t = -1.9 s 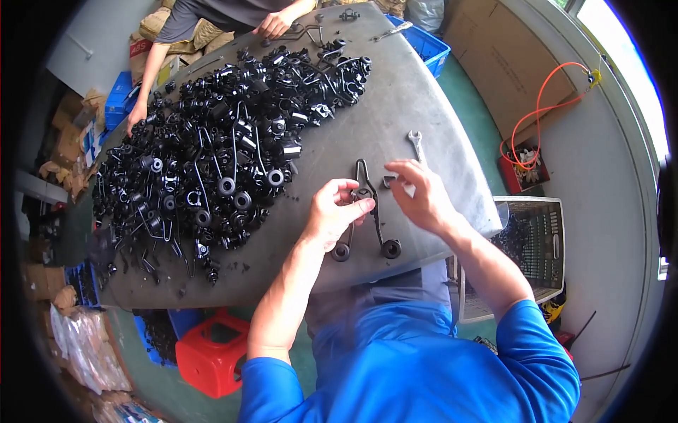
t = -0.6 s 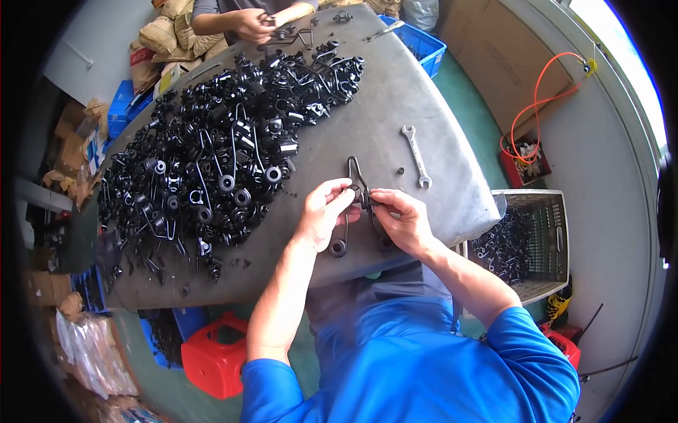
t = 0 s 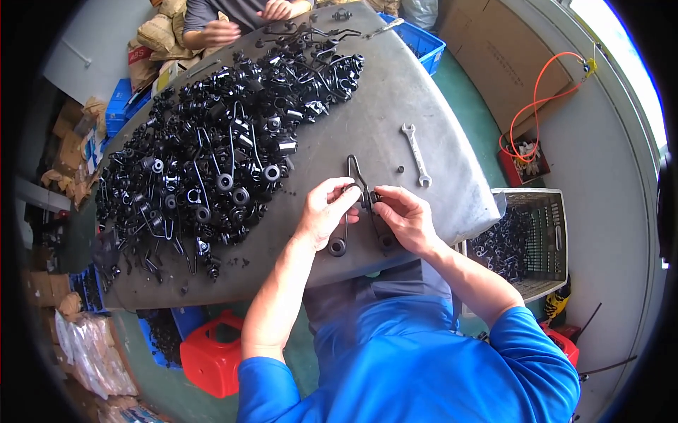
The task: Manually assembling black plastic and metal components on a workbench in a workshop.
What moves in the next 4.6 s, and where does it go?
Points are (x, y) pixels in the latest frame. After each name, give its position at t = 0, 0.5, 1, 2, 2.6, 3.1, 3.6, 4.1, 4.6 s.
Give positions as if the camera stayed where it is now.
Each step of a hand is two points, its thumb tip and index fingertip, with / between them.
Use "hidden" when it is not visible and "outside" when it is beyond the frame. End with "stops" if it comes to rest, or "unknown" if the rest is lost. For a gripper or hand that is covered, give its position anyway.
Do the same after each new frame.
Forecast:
black metal clamp: (357, 195) (356, 194) (355, 195) (349, 195) (346, 195) (346, 194) (343, 196) (345, 192) (345, 191)
small black nut: (400, 169) (400, 169) (400, 169) (400, 169) (400, 169) (400, 169) (382, 180) (363, 191) (359, 193)
left hand: (355, 192)/(354, 183) (359, 197)/(353, 183) (340, 177)/(355, 175) (332, 179)/(347, 176) (319, 191)/(326, 210) (341, 212)/(328, 207) (361, 219)/(323, 202) (362, 213)/(330, 201) (363, 212)/(333, 201)
right hand: (378, 208)/(377, 191) (375, 209)/(374, 191) (376, 207)/(372, 194) (366, 210)/(363, 196) (364, 207)/(359, 193) (363, 209)/(359, 194) (385, 196)/(378, 177) (369, 197)/(367, 188) (367, 200)/(364, 193)

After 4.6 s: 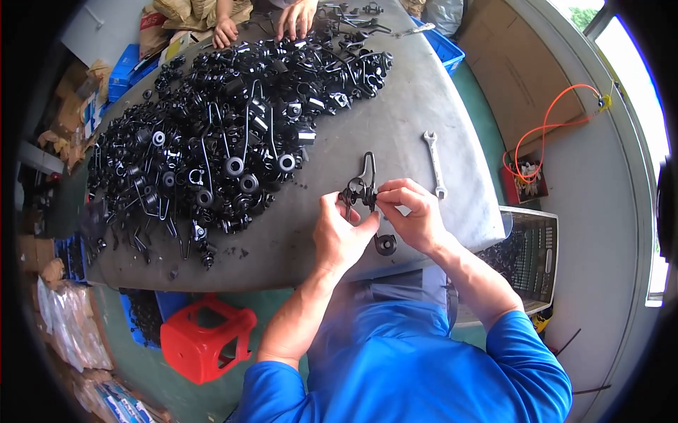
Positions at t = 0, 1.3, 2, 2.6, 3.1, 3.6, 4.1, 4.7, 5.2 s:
silver open-end wrench: (435, 165) (435, 165) (435, 165) (427, 179) (396, 194) (448, 210) (418, 196) (435, 138) (435, 138)
black wire frame with coil springs: (361, 202) (364, 204) (369, 203) (356, 182) (348, 181) (377, 195) (403, 240) (472, 182) (487, 271)
black metal clamp: (359, 191) (362, 195) (369, 195) (363, 179) (354, 174) (386, 201) (409, 252) (475, 179) hidden
small black nut: (377, 197) (383, 202) (389, 202) (378, 176) hidden hidden hidden hidden hidden
left hand: (376, 216)/(345, 200) (377, 221)/(345, 199) (380, 218)/(346, 192) (353, 169)/(353, 167) (336, 170)/(339, 166) (395, 216)/(368, 177) (407, 264)/(419, 238) (462, 196)/(451, 147) (246, 120)/(241, 102)
right hand: (383, 205)/(381, 198) (382, 195)/(385, 209) (426, 175)/(435, 163) (437, 192)/(436, 174) (409, 216)/(411, 210) (468, 179)/(468, 176) (391, 138)/(394, 145) (493, 194)/(478, 198) (501, 280)/(501, 282)

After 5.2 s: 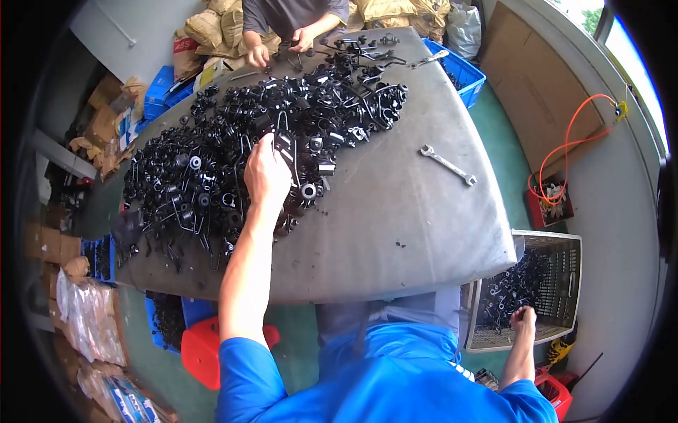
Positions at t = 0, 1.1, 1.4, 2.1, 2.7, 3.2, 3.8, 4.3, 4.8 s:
black wire frame with coil springs: (284, 161) (372, 203) stops
black metal clamp: hidden (342, 168) (427, 196) (411, 206) (409, 204) (408, 205) (407, 207) (408, 203) (412, 192)
left hand: (275, 150)/(270, 134) (353, 175)/(343, 153) (421, 197)/(423, 178) (416, 213)/(414, 201) (404, 197)/(403, 192) (402, 195)/(400, 190) (399, 195)/(400, 191) (401, 191)/(401, 188) (419, 193)/(408, 171)
right hand: (524, 306)/(524, 308) (554, 227)/(556, 219) (442, 201)/(445, 180) (428, 201)/(417, 205) (430, 194)/(422, 199) (425, 196)/(420, 197) (421, 203)/(416, 202) (424, 202)/(420, 197) (423, 209)/(423, 182)

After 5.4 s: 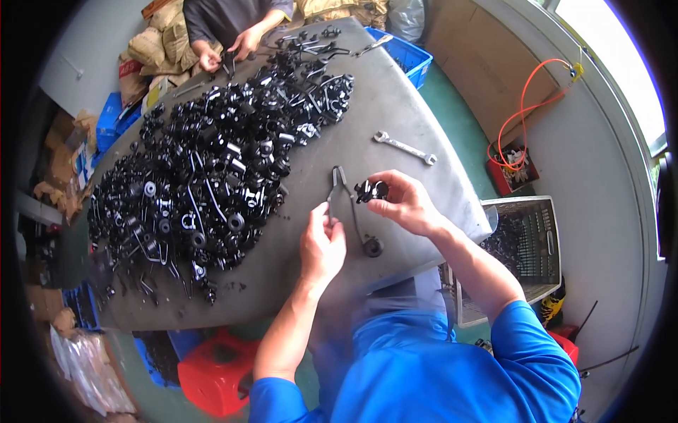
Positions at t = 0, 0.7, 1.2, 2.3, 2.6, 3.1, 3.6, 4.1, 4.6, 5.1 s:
black wire frame with coil springs: (342, 211) (358, 217) (358, 218) (358, 221) (359, 219) (358, 220) (357, 219) (358, 219) (360, 228) (360, 228)
black metal clamp: (371, 191) (369, 211) (358, 219) (357, 211) (355, 210) (354, 209) (356, 211) (356, 212) (351, 219) (352, 219)
small black nut: hidden (394, 183) (394, 183) (394, 183) (394, 183) (394, 183) (394, 183) (394, 183) (383, 200) (371, 218)
black round washer: hidden (380, 181) (380, 181) (380, 181) (380, 181) (380, 181) (385, 180) (369, 213) (364, 220) hidden
left hand: (339, 224)/(325, 204) (357, 217)/(355, 208) (342, 214)/(341, 213) (349, 211)/(342, 194) (341, 210)/(342, 192) (359, 212)/(347, 196) (358, 202)/(350, 194) (346, 192)/(352, 192) (337, 194)/(357, 200) (338, 196)/(357, 200)
right hand: (371, 204)/(369, 184) (363, 230)/(360, 207) (360, 229)/(351, 211) (381, 188)/(376, 180) (374, 203)/(376, 202) (373, 209)/(374, 206) (388, 181)/(388, 171) (377, 224)/(375, 218) (379, 201)/(380, 194) (378, 226)/(373, 218)

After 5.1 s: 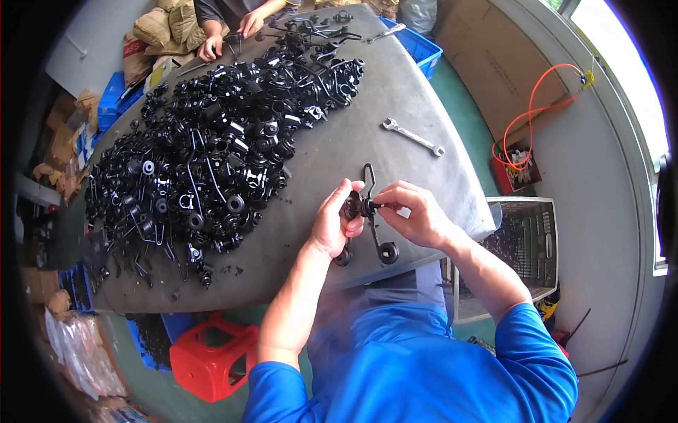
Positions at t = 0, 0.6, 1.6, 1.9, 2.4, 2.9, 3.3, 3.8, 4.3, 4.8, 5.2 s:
black wire frame with coil springs: (363, 216) (363, 216) (365, 216) (365, 215) (366, 216) (367, 217) (368, 216) (367, 215) (366, 215) (365, 207) (354, 205)
small black nut: (377, 206) (376, 208) (378, 208) (379, 207) (382, 209) (382, 210) (384, 210) (383, 209) (382, 209) (380, 200) (368, 195)
left hand: (344, 182)/(362, 187) (347, 183)/(362, 188) (355, 187)/(364, 187) (356, 187)/(364, 188) (357, 188)/(365, 188) (358, 188)/(365, 188) (358, 187)/(366, 187) (356, 186)/(363, 187) (357, 187)/(362, 186) (359, 185)/(358, 181) (350, 185)/(339, 173)
right hand: (383, 215)/(378, 206) (380, 213)/(377, 208) (381, 211)/(384, 207) (387, 214)/(385, 207) (388, 215)/(386, 206) (386, 210)/(385, 209) (389, 195)/(393, 214) (385, 202)/(389, 215) (386, 193)/(390, 214) (382, 189)/(387, 200) (435, 161)/(434, 154)

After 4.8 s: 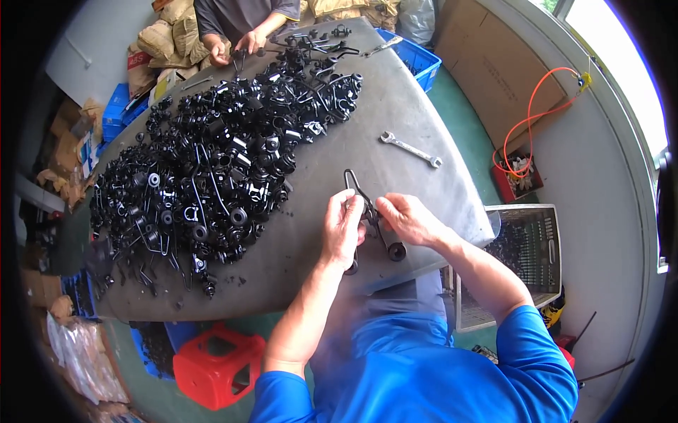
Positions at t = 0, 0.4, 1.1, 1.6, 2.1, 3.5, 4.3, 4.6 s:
silver open-end wrench: (411, 149) (412, 158) (379, 205) (392, 213) (422, 198) (396, 152) stops
black wire frame with coil springs: (363, 218) (353, 216) (338, 197) (341, 201) (388, 249) hidden hidden hidden
black wire frame with coil springs: hidden hidden (208, 194) (208, 194) (208, 194) (213, 180) (334, 207) (334, 207)
black metal clamp: (364, 213) (354, 209) (338, 195) (342, 202) (393, 260) hidden hidden hidden
left hand: (357, 197)/(357, 193) (348, 197)/(338, 186) (340, 191)/(310, 181) (357, 199)/(312, 175) (398, 269)/(403, 245) (234, 185)/(208, 163) (300, 180)/(299, 172) (327, 178)/(319, 162)
right hand: (380, 201)/(386, 211) (432, 172)/(431, 165) (399, 229)/(398, 218) (415, 220)/(411, 209) (419, 150)/(416, 151) (532, 191)/(535, 182) (354, 222)/(347, 199) (334, 221)/(335, 186)

